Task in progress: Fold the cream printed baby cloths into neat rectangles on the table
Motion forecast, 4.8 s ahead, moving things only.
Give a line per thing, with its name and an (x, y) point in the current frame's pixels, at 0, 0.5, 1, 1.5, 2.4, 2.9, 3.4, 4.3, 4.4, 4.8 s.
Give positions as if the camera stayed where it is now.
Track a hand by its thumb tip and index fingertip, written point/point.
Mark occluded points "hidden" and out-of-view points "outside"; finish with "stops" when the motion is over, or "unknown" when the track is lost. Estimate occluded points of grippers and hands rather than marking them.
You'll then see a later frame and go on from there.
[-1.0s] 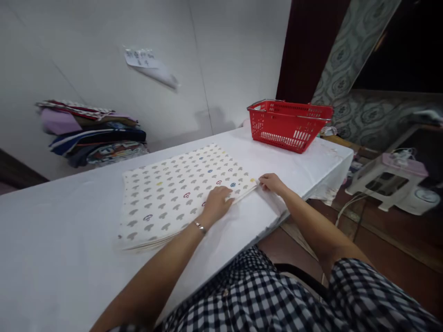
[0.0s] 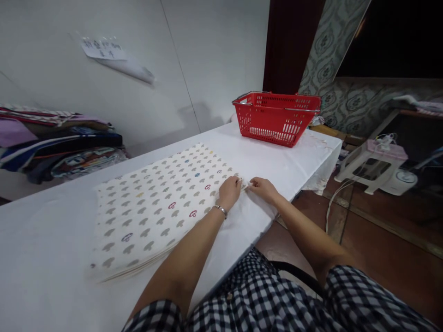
left hand: (240, 181)/(240, 184) (241, 179)/(240, 182) (245, 182)/(244, 183) (249, 188)/(248, 189) (236, 198)/(243, 191) (208, 210)/(213, 210) (220, 210)/(221, 210) (228, 211)/(228, 211) (228, 209)/(229, 209) (232, 208)/(234, 210)

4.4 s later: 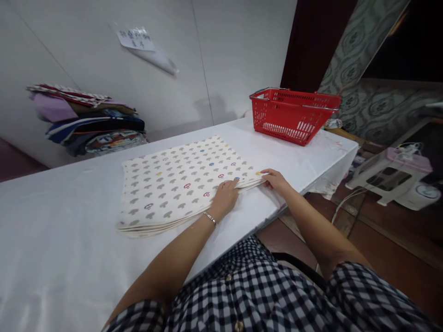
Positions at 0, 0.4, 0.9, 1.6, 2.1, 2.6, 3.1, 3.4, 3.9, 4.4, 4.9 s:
left hand: (236, 194)/(237, 195) (240, 193)/(241, 196) (239, 192)/(239, 186) (241, 190)/(239, 193) (239, 192)/(239, 191) (224, 187)/(227, 186) (229, 193)/(231, 196) (229, 194)/(231, 196) (230, 196)/(232, 198) (229, 197)/(231, 197) (227, 194)/(230, 193)
right hand: (263, 178)/(260, 174) (262, 179)/(259, 175) (259, 181)/(255, 179) (256, 187)/(252, 186) (256, 184)/(252, 184) (256, 178)/(251, 178) (259, 181)/(254, 181) (261, 182)/(258, 184) (264, 184)/(258, 184) (266, 185)/(261, 185) (263, 182)/(261, 182)

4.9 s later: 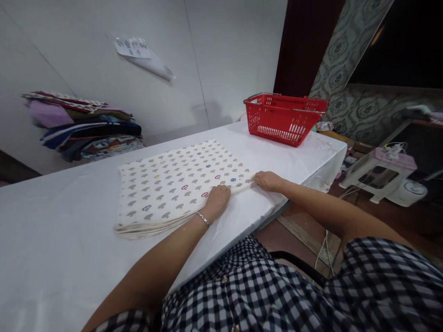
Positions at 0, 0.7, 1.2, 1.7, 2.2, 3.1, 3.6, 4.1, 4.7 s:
cream mushroom-print baby cloth: (183, 183) (184, 182) (185, 180) (185, 183) (182, 184) (181, 184) (190, 179) (200, 180) (191, 183)
left hand: (223, 194)/(227, 194) (221, 198)/(226, 199) (231, 199)/(238, 196) (232, 201)/(239, 197) (232, 201)/(239, 196) (232, 201)/(239, 197) (243, 197)/(245, 197) (217, 213)/(218, 212) (196, 225)/(197, 224)
right hand: (258, 182)/(256, 182) (262, 179)/(258, 180) (267, 175)/(261, 175) (269, 180)/(265, 178) (265, 176)/(270, 180) (263, 183)/(270, 185) (269, 175)/(277, 178) (269, 176)/(275, 174) (226, 209)/(222, 210)

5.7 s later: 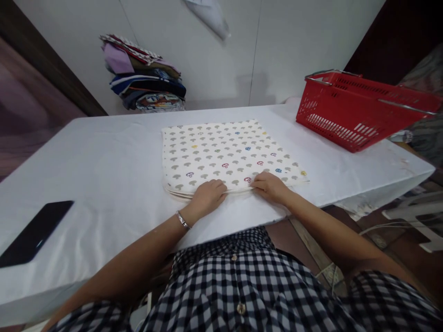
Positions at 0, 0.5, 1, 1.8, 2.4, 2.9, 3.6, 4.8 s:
left hand: (226, 194)/(225, 193) (223, 186)/(224, 187) (224, 193)/(229, 193) (234, 192)/(232, 193) (237, 198)/(236, 196) (241, 190)/(238, 187) (238, 185)/(238, 185) (233, 193)/(238, 193)

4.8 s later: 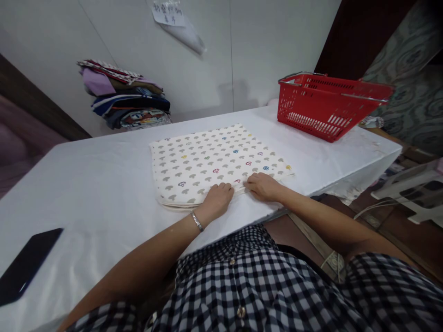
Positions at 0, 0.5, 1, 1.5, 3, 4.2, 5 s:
cream mushroom-print baby cloth: (211, 162) (210, 163) (211, 160) (212, 164) (205, 165) (220, 165) (212, 171)
left hand: (226, 195)/(231, 195) (223, 190)/(229, 188) (225, 191)/(227, 192) (223, 198)/(228, 195) (221, 198)/(229, 195) (212, 209)/(215, 207) (157, 225)/(158, 221)
right hand: (250, 191)/(248, 189) (247, 186)/(246, 186) (251, 182)/(249, 183) (253, 188)/(250, 188) (284, 168)/(291, 175) (277, 171)/(277, 168) (185, 212)/(185, 210)

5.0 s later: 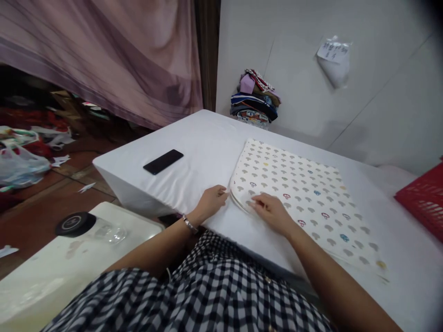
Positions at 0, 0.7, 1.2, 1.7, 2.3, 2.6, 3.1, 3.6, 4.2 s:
left hand: (227, 194)/(227, 191) (234, 195)/(233, 188) (233, 192)/(229, 185) (234, 190)/(232, 188) (233, 198)/(231, 200) (234, 197)/(232, 200) (231, 197)/(230, 193) (233, 192)/(230, 188) (229, 195)/(233, 190)
right hand: (254, 204)/(252, 202) (242, 197)/(238, 190) (236, 200)/(234, 201) (239, 197)/(235, 199) (241, 195)/(240, 199) (236, 200)/(234, 201) (242, 196)/(238, 195) (234, 202)/(232, 204) (251, 185)/(246, 187)

